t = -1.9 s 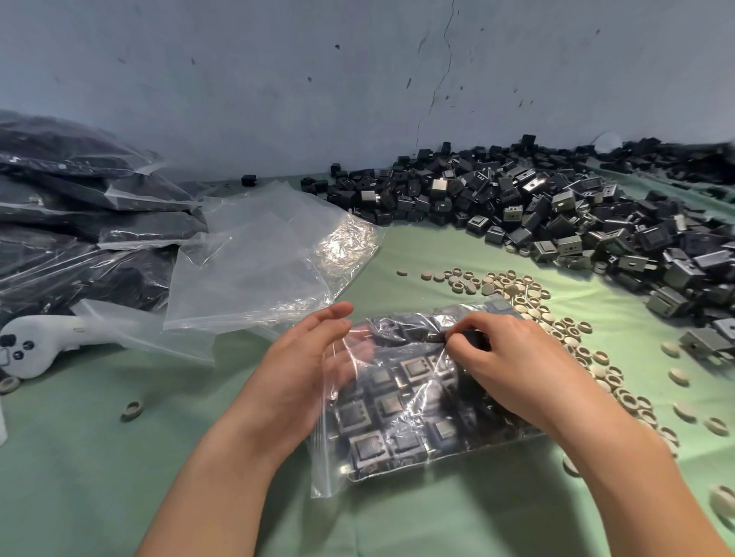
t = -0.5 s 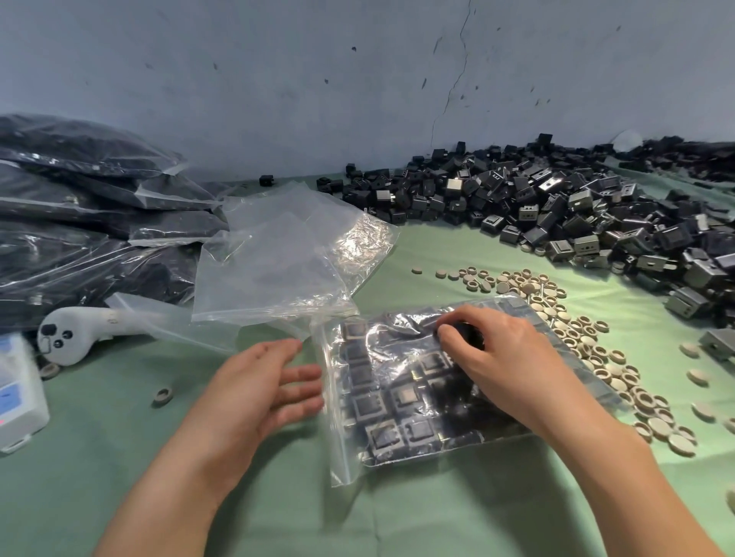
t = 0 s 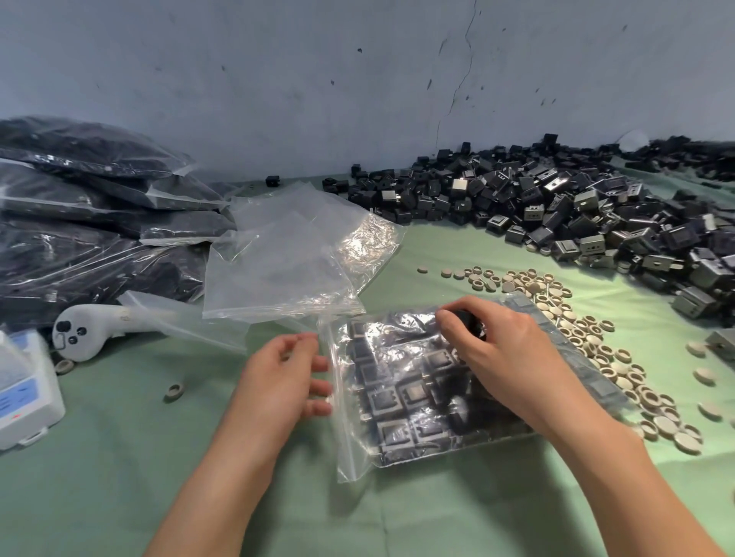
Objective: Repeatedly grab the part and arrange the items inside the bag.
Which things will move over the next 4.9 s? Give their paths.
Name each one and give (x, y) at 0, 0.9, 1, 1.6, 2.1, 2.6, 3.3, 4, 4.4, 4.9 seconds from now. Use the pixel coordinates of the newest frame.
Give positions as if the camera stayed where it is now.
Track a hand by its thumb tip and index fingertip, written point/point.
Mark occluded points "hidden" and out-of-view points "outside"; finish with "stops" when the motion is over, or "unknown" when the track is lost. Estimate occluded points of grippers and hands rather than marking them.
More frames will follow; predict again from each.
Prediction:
clear zip bag of black chargers: (459, 385) (470, 384) (470, 384) (470, 374) (471, 367) (469, 365) (456, 376) stops
black USB charger: (469, 323) (297, 338) (285, 368) (306, 366) (323, 365) (347, 352) (381, 334) (385, 334) (384, 329) (383, 325)
left hand: (311, 336)/(321, 335) (278, 335)/(289, 322) (267, 361)/(276, 347) (338, 342)/(360, 347) (327, 335)/(337, 338) (347, 361)/(375, 349) (354, 326)/(362, 336) (359, 329)/(363, 334) (365, 328)/(373, 331) (361, 329)/(367, 333)
right hand: (441, 312)/(437, 323) (360, 332)/(336, 315) (350, 346)/(309, 338) (338, 365)/(339, 372) (340, 347)/(339, 363) (344, 347)/(337, 360) (417, 332)/(402, 303) (397, 331)/(395, 296) (396, 334)/(389, 297) (391, 327)/(389, 296)

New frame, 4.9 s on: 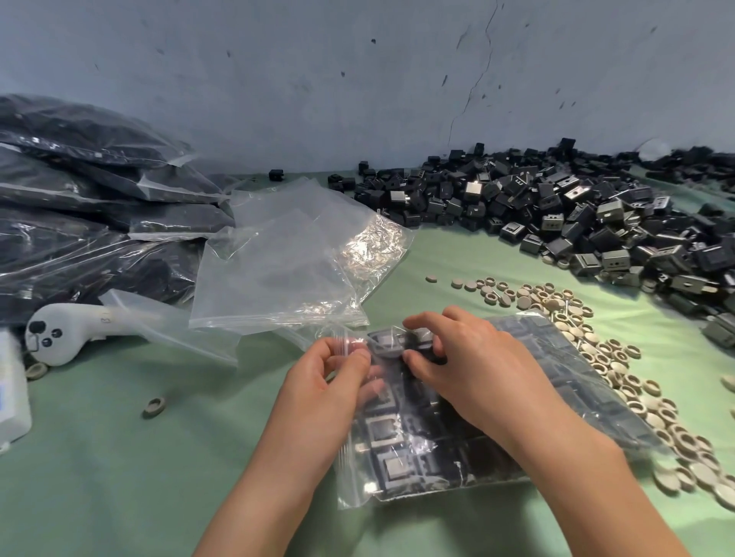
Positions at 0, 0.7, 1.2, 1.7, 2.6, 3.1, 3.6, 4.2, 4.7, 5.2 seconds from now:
clear zip bag of black chargers: (473, 410) (473, 407) (474, 404) (480, 409) (491, 429) (491, 429) (491, 429) (476, 410) (471, 408) (469, 410)
black USB charger: hidden hidden hidden hidden (477, 337) (375, 373) (268, 383) (321, 357) (334, 369) hidden
left hand: (364, 348)/(371, 353) (361, 344)/(370, 346) (359, 338)/(366, 339) (368, 336)/(375, 356) (293, 329)/(301, 324) (357, 352)/(375, 337) (272, 379)/(258, 366) (347, 371)/(332, 337) (372, 360)/(367, 339) (344, 333)/(349, 331)
right hand: (398, 347)/(396, 310) (477, 346)/(470, 305) (508, 328)/(527, 285) (483, 333)/(496, 292) (460, 299)/(436, 262) (370, 363)/(332, 291) (515, 318)/(510, 278) (550, 313)/(540, 286) (531, 309)/(515, 290) (524, 304)/(508, 286)

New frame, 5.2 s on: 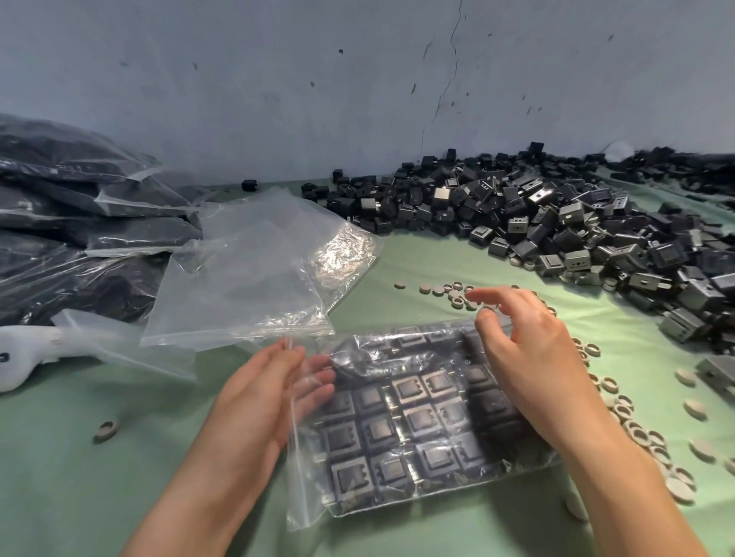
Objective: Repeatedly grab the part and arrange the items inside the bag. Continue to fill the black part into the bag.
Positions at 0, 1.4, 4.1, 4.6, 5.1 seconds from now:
clear zip bag of black chargers: (423, 418) (447, 414) (423, 391) stops
black USB charger: hidden hidden hidden (721, 323) (656, 250)
left hand: (300, 345)/(307, 342) (312, 343)/(319, 347) outside/(720, 319) outside/(721, 344) (640, 213)/(671, 237)
right hand: (479, 308)/(465, 291) (350, 356)/(340, 323) unknown

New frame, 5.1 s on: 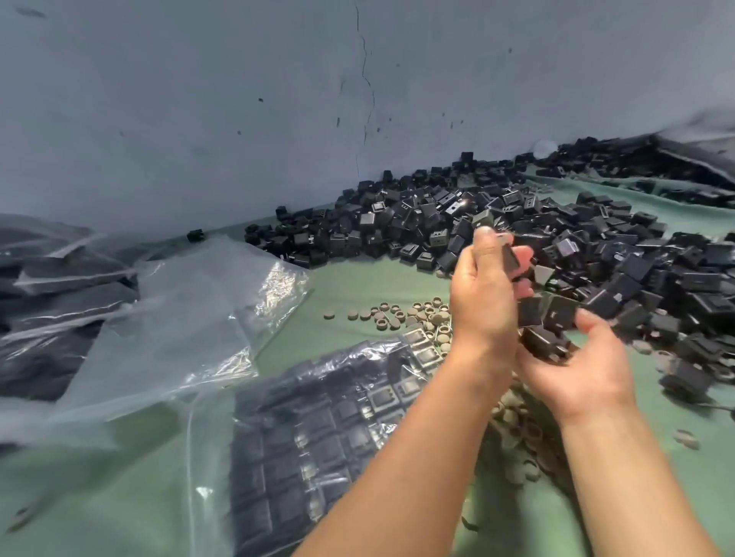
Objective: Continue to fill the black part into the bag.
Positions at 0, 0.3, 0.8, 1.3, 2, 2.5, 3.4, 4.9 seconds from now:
clear zip bag of black chargers: (316, 436) (316, 436) (316, 436) (316, 436) (316, 436) (366, 422) (349, 436) (303, 454)
black USB charger: (506, 257) (231, 337) (156, 486) (171, 492) (185, 473) (232, 453) hidden hidden
handful of black USB chargers: (548, 325) (484, 348) (421, 413) (403, 463) (401, 355) (399, 351) (366, 319) (334, 337)
left hand: (484, 227)/(518, 243) (203, 314)/(249, 304) (140, 469)/(155, 466) (156, 484)/(157, 474) (179, 461)/(199, 461) (209, 436)/(223, 456) (198, 414)/(218, 418) (168, 472)/(174, 463)
right hand: (550, 304)/(512, 286) (500, 326)/(460, 303) (423, 374)/(390, 357) (408, 422)/(390, 395) (403, 320)/(383, 317) (398, 318)/(383, 314) (360, 282)/(343, 284) (307, 299)/(308, 312)

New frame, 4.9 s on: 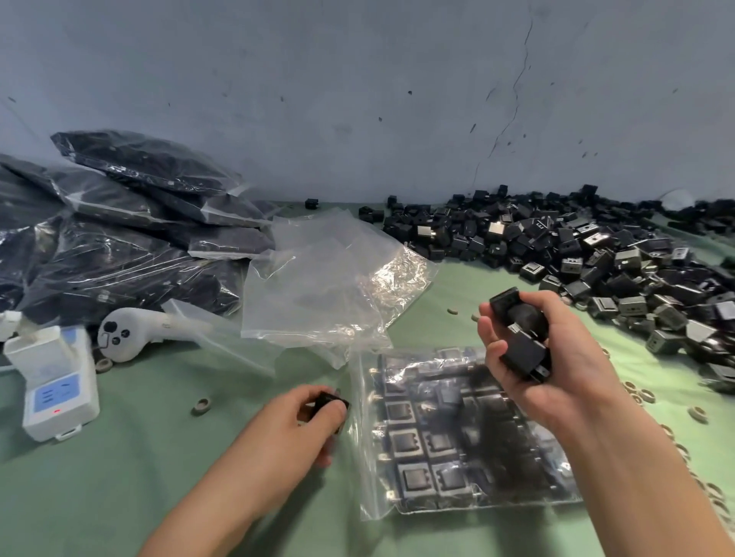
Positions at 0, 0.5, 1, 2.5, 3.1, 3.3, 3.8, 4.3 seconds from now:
handful of black USB chargers: (520, 333) (550, 328) (527, 328) (527, 338) (522, 434) (555, 419) (524, 390) (513, 377)
black USB charger: (328, 409) (377, 396) (395, 411) hidden hidden hidden hidden hidden
left hand: (339, 406)/(343, 401) (387, 386)/(390, 380) (379, 377)/(391, 375) (388, 379)/(391, 385) (388, 385)/(394, 388) (389, 383)/(398, 391) (395, 376)/(399, 379) (405, 374)/(410, 378)
right hand: (507, 292)/(490, 303) (541, 289)/(524, 300) (514, 291)/(499, 300) (507, 304)/(491, 315) (484, 394)/(463, 397) (524, 377)/(504, 383) (495, 352)/(481, 355) (484, 343)/(473, 336)

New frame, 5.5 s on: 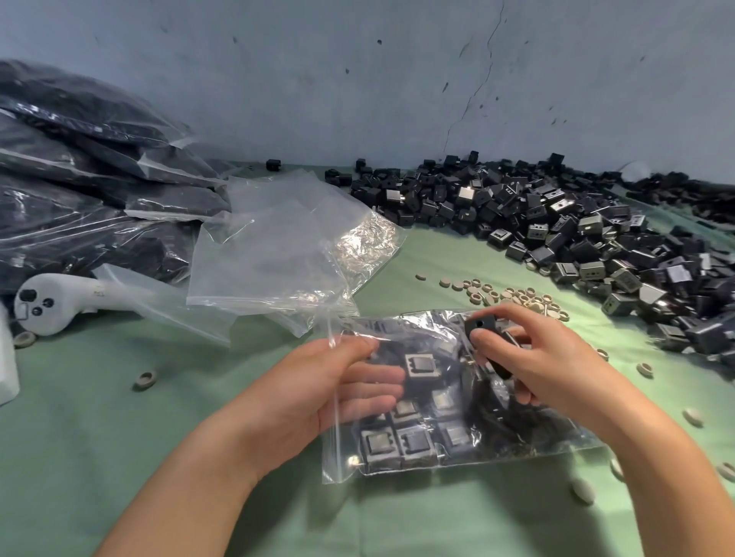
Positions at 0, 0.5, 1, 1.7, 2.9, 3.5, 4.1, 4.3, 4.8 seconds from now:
handful of black USB chargers: (490, 345) (483, 330) (479, 330) (460, 316) (478, 311) (411, 348) (488, 318) (488, 318) (496, 316)
black USB charger: hidden hidden hidden hidden hidden (367, 305) (303, 358) (326, 369) (367, 366)
left hand: (379, 341)/(383, 350) (390, 343)/(391, 349) (387, 342)/(392, 348) (378, 335)/(384, 335) (366, 325)/(371, 332) (385, 308)/(371, 289) (305, 358)/(304, 338) (334, 363)/(326, 355) (334, 357)/(354, 350)
right hand: (469, 331)/(465, 317) (463, 313)/(459, 303) (460, 315)/(454, 303) (437, 311)/(432, 299) (463, 296)/(462, 282) (391, 299)/(362, 307) (479, 257)/(447, 260) (483, 256)/(450, 261) (490, 253)/(460, 259)

